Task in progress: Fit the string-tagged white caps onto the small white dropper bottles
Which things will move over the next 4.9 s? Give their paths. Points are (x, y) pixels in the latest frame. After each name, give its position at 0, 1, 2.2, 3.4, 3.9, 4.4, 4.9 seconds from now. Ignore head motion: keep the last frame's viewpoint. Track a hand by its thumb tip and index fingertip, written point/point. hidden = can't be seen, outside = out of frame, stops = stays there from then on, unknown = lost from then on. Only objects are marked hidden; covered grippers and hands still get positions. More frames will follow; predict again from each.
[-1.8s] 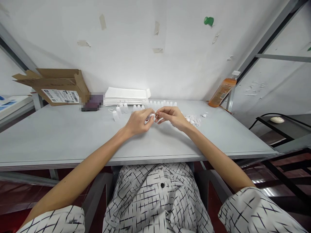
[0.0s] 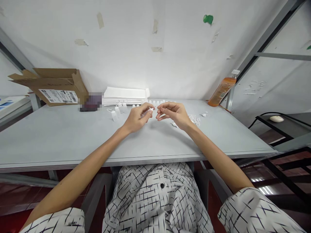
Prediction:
white dropper bottle with string-tagged cap: (148, 112) (148, 113) (149, 120) (147, 118) stops
left hand: (153, 111)/(154, 111) (153, 112)/(154, 112) (156, 122)/(158, 122) (153, 120)/(154, 119) (153, 119)/(154, 118) stops
right hand: (160, 109)/(159, 109) (159, 112)/(157, 111) (162, 124)/(156, 120) (162, 122)/(155, 118) (163, 122)/(158, 119) (163, 123)/(156, 121) (163, 113)/(158, 112)

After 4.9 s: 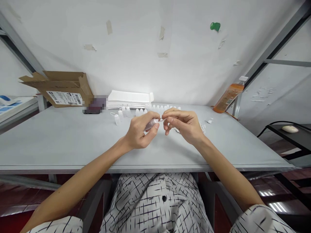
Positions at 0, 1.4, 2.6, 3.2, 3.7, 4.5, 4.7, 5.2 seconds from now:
white dropper bottle with string-tagged cap: (152, 124) (155, 121) (155, 124) (155, 127) (154, 123) (155, 123) (156, 123) (143, 114)
left hand: (158, 124)/(160, 124) (162, 121)/(161, 123) (160, 125)/(158, 128) (159, 127)/(157, 130) (159, 123)/(158, 124) (162, 126)/(158, 120) (163, 128)/(159, 122) (146, 115)/(146, 114)
right hand: (168, 120)/(163, 118) (166, 116)/(166, 118) (164, 121)/(164, 124) (162, 123)/(161, 127) (166, 117)/(162, 118) (162, 121)/(160, 122) (163, 121)/(160, 124) (165, 118)/(162, 120)

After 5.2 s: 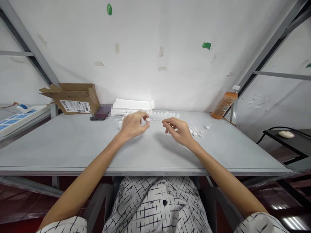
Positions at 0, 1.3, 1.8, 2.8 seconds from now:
left hand: (147, 121)/(147, 120) (134, 125)/(131, 125) (137, 123)/(134, 125) (117, 115)/(114, 114)
right hand: (164, 124)/(161, 126) (159, 132)/(158, 135) (161, 130)/(160, 134) (161, 131)/(162, 135)

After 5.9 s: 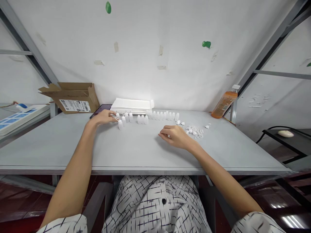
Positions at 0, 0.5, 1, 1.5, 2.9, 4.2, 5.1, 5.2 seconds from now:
small white dropper bottle: (146, 120) (146, 120) (147, 120) (157, 122) (152, 121) (157, 127) stops
white string tag: hidden hidden hidden hidden (192, 116) (164, 123) (162, 125) (162, 125)
right hand: (161, 133)/(163, 139) (149, 118)/(150, 115) (149, 118)/(150, 121) (164, 116)/(164, 118) (194, 117)/(196, 118) (167, 123)/(167, 126) (165, 125)/(164, 128) (165, 125)/(164, 128)

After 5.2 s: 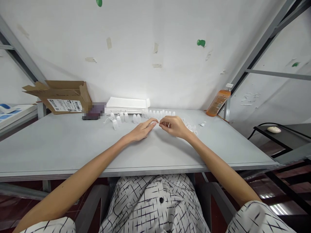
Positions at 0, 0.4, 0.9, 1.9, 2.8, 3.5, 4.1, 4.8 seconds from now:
small white dropper bottle: (154, 125) (153, 124) (153, 126) (151, 129) (146, 123) stops
white string tag: (158, 124) (158, 124) (156, 124) (156, 125) (150, 118) (152, 118) (154, 118) (151, 117)
small white cap: (175, 121) (175, 121) (175, 121) (175, 121) (175, 121) (174, 121) (172, 122) (157, 117)
left hand: (156, 123)/(158, 124) (156, 123)/(155, 128) (153, 126)/(157, 127) (155, 124)/(155, 126) (152, 116)/(149, 119) (152, 118)/(150, 122) (153, 119)/(149, 122) (152, 120)/(147, 122)
right hand: (161, 124)/(160, 127) (162, 124)/(160, 127) (158, 125)/(158, 127) (154, 128)/(156, 127) (174, 116)/(174, 118) (177, 121)/(176, 122) (173, 123)/(172, 124) (157, 118)/(157, 118)

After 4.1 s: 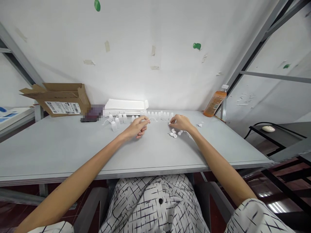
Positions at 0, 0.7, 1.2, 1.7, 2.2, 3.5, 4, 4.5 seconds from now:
white string tag: (152, 120) (150, 118) (153, 126) (151, 124) (149, 121) hidden hidden hidden
small white cap: (170, 123) (155, 118) (159, 118) (156, 120) stops
left hand: (152, 120)/(148, 124) (151, 121)/(146, 123) (152, 126)/(149, 128) (152, 123)/(148, 126) (148, 122)/(140, 126) (149, 120)/(144, 123) (149, 117)/(148, 122) (149, 120)/(147, 123)
right hand: (171, 124)/(171, 124) (155, 120)/(155, 120) (158, 119)/(158, 120) (155, 122)/(155, 122) stops

